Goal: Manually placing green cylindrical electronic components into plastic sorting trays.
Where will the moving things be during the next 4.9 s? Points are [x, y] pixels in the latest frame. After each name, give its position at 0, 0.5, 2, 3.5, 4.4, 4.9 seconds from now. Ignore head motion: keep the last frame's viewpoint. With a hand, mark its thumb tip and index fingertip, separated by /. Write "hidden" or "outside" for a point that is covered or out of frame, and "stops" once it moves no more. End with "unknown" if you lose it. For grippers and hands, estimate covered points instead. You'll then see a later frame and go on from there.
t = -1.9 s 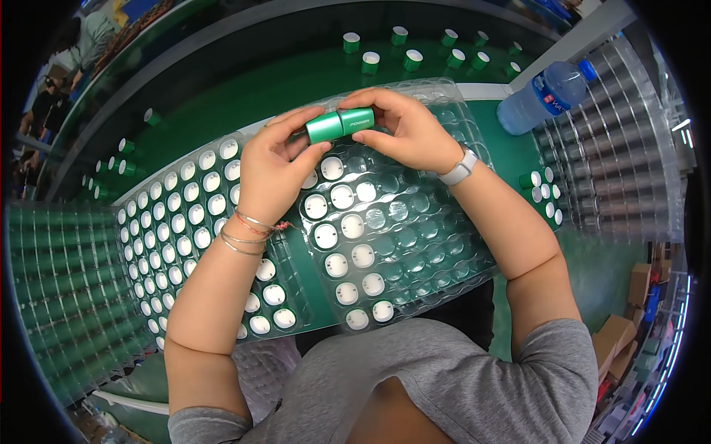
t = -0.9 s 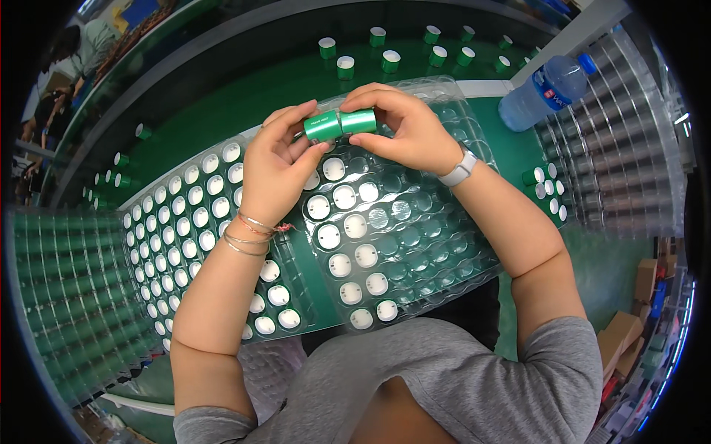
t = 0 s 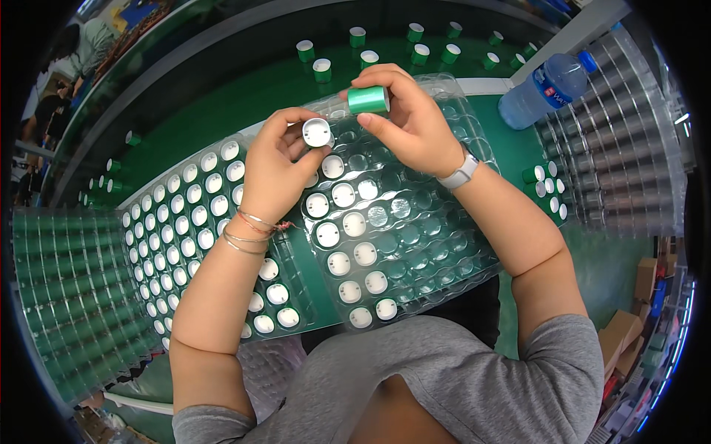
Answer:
green cylinder with white end: [317, 132] [319, 136] [285, 106] [313, 116] stops
green cylinder with white end: [368, 100] [348, 131] [324, 103] [337, 106] stops
green cylinder with white end: [420, 53] [420, 53] [420, 53] [420, 53] [312, 72] [308, 129]
left hand: [329, 150]/[320, 118] [333, 155]/[323, 119] [295, 112]/[283, 92] [351, 170]/[307, 98] [349, 171]/[300, 106] [332, 141]/[318, 99]
right hand: [363, 126]/[353, 91] [354, 147]/[330, 107] [327, 113]/[316, 89] [359, 117]/[348, 87] [323, 82]/[312, 58] [343, 137]/[328, 99]

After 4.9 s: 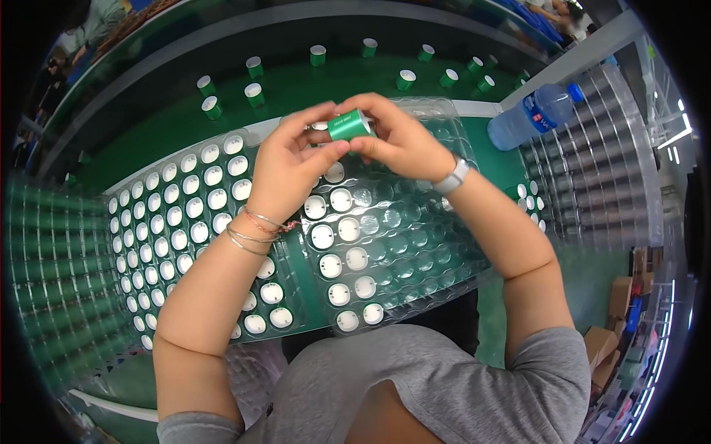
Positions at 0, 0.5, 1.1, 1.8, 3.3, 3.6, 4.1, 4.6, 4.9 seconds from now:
green cylinder with white end: [349, 125] [335, 123] [341, 127] [340, 132] [337, 130] [336, 131] [333, 138] stops
green cylinder with white end: hidden [374, 121] [375, 122] [365, 126] [371, 127] [369, 133] [358, 134] [361, 132] [364, 135]
left hand: [341, 146]/[329, 105] [330, 143]/[326, 112] [334, 148]/[331, 114] [327, 138]/[325, 116] [334, 148]/[323, 106] [330, 148]/[321, 106] [335, 157]/[333, 98] [340, 157]/[330, 101] [341, 157]/[333, 104]
right hand: [351, 143]/[340, 106] [363, 144]/[358, 104] [367, 133]/[359, 112] [360, 133]/[358, 119] [361, 141]/[349, 110] [362, 149]/[346, 120] [359, 154]/[350, 118] stops

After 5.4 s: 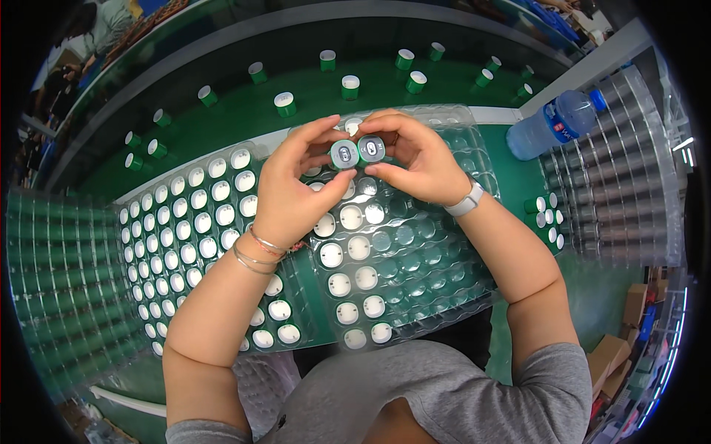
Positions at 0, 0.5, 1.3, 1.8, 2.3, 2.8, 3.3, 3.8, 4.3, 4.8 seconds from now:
green cylinder with white end: [344, 154] [317, 127] [370, 162] [374, 182] stops
green cylinder with white end: [371, 149] [388, 124] [372, 142] [362, 153] stops
green cylinder with white end: [404, 59] [404, 59] [404, 59] [404, 59] [404, 59] [337, 62] [323, 91] [339, 140] [341, 143] [354, 156]
green cylinder with white end: [417, 81] [417, 81] [417, 81] [417, 81] [417, 81] [387, 101] [358, 121] [375, 150] [376, 134] [373, 145]
left hand: [350, 174]/[339, 119] [319, 142]/[301, 106] [345, 177]/[332, 119] [342, 176]/[336, 123] [349, 179]/[347, 127] [357, 187]/[357, 140] [351, 162]/[323, 110] [343, 163]/[338, 128] [341, 160]/[334, 125] [343, 165]/[341, 134]
right hand: [371, 172]/[359, 129] [382, 135]/[385, 104] [373, 185]/[358, 153] [373, 203]/[357, 174] [376, 102]/[381, 71] [344, 73]/[353, 45] [348, 88]/[337, 94] [373, 130]/[362, 123] [372, 148]/[364, 119] [369, 128]/[374, 141]

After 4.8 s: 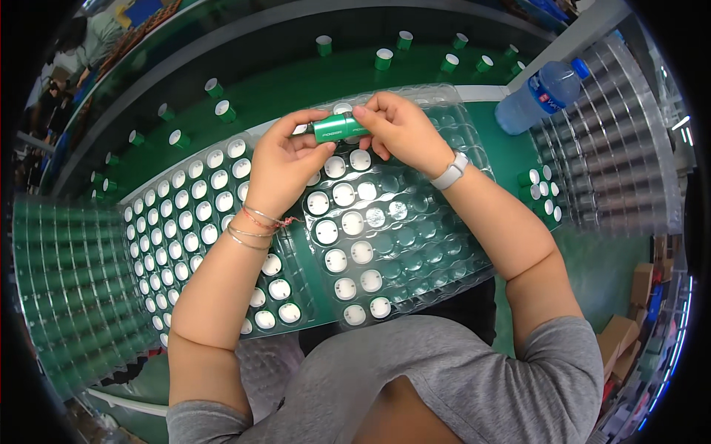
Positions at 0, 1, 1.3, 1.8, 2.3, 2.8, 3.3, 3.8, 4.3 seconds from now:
green cylinder with white end: [330, 129] [337, 131] [322, 126] [310, 142] [263, 208] [235, 255] [243, 203] [336, 163] [330, 153]
green cylinder with white end: [355, 124] [364, 125] [359, 118] [346, 130] [340, 140] [337, 142] [348, 134] [353, 140] [361, 143]
left hand: [331, 147]/[328, 118] [332, 148]/[330, 119] [329, 141]/[323, 97] [336, 144]/[327, 111] [98, 121]/[119, 94] [248, 244]/[234, 223] [244, 197]/[231, 172] [325, 165]/[306, 126] [324, 168]/[307, 132]
right hand: [354, 110]/[360, 123] [355, 145]/[344, 111] [357, 137]/[347, 103] [355, 145]/[341, 113] [350, 142]/[336, 113] [348, 137]/[335, 114] [348, 129]/[337, 108] [344, 151]/[327, 119] [352, 161]/[333, 132]

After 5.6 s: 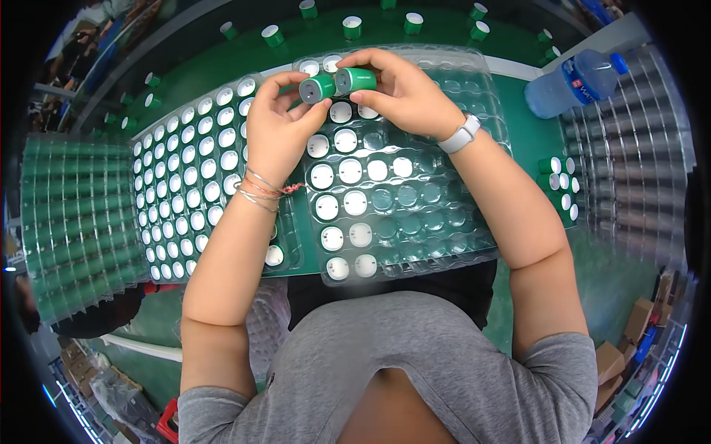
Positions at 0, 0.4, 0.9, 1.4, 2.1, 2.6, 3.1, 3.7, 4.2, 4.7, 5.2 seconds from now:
green cylinder with white end: [317, 89] [329, 92] [338, 111] [429, 223] [417, 254] [398, 226] [399, 224] [370, 199] [361, 197] [388, 159] [389, 172]
green cylinder with white end: [354, 80] [364, 69] [397, 81] [463, 211] [444, 248] [458, 232] [441, 237] [444, 215] [374, 136] [379, 138] [383, 141]
left hand: [328, 104]/[309, 75] [337, 109]/[321, 80] [368, 138]/[329, 82] [435, 242]/[427, 201] [425, 269]/[418, 236] [403, 243]/[392, 205] [395, 243]/[391, 201] [377, 219]/[370, 181] [368, 215]/[358, 176] [382, 223]/[348, 164] [334, 199]/[307, 154]
right hand: [354, 99]/[339, 68] [357, 82]/[341, 54] [418, 111]/[361, 38] [457, 230]/[453, 179] [438, 259]/[440, 226] [442, 248]/[445, 208] [424, 248]/[427, 209] [428, 225]/[437, 188] [370, 147]/[365, 115] [382, 181]/[377, 155] [419, 168]/[420, 118]

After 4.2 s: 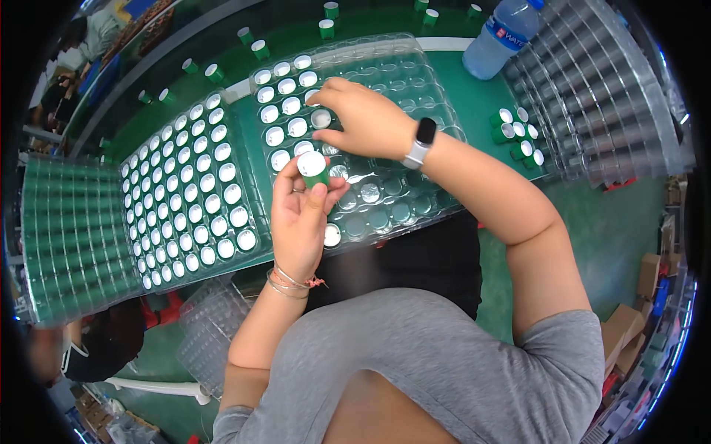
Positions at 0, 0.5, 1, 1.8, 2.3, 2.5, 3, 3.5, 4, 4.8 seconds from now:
green cylinder with white end: [313, 169] [331, 131] [333, 142] [333, 142] [333, 142] [333, 142] hidden hidden hidden hidden
green cylinder with white end: hidden hidden hidden hidden hidden [361, 0] [349, 152] [335, 152] [339, 154] [329, 155]
green cylinder with white end: hidden hidden hidden hidden hidden hidden [378, 163] [376, 128] [370, 141] [369, 135]
left hand: [321, 183]/[310, 154] [335, 189]/[300, 145] [295, 181]/[265, 145] [303, 189]/[271, 152] [309, 193]/[279, 158] [312, 193]/[279, 156] [354, 177]/[334, 132] [339, 171]/[326, 136] [339, 166]/[330, 142] [338, 161]/[323, 133]
right hand: [319, 130]/[311, 104] [330, 152]/[321, 131] [368, 142]/[361, 98] [388, 109]/[389, 75] [370, 13]/outside [354, 6]/outside [355, 156]/[338, 135] [371, 152]/[358, 123] [368, 157]/[353, 132] [371, 155]/[352, 125]

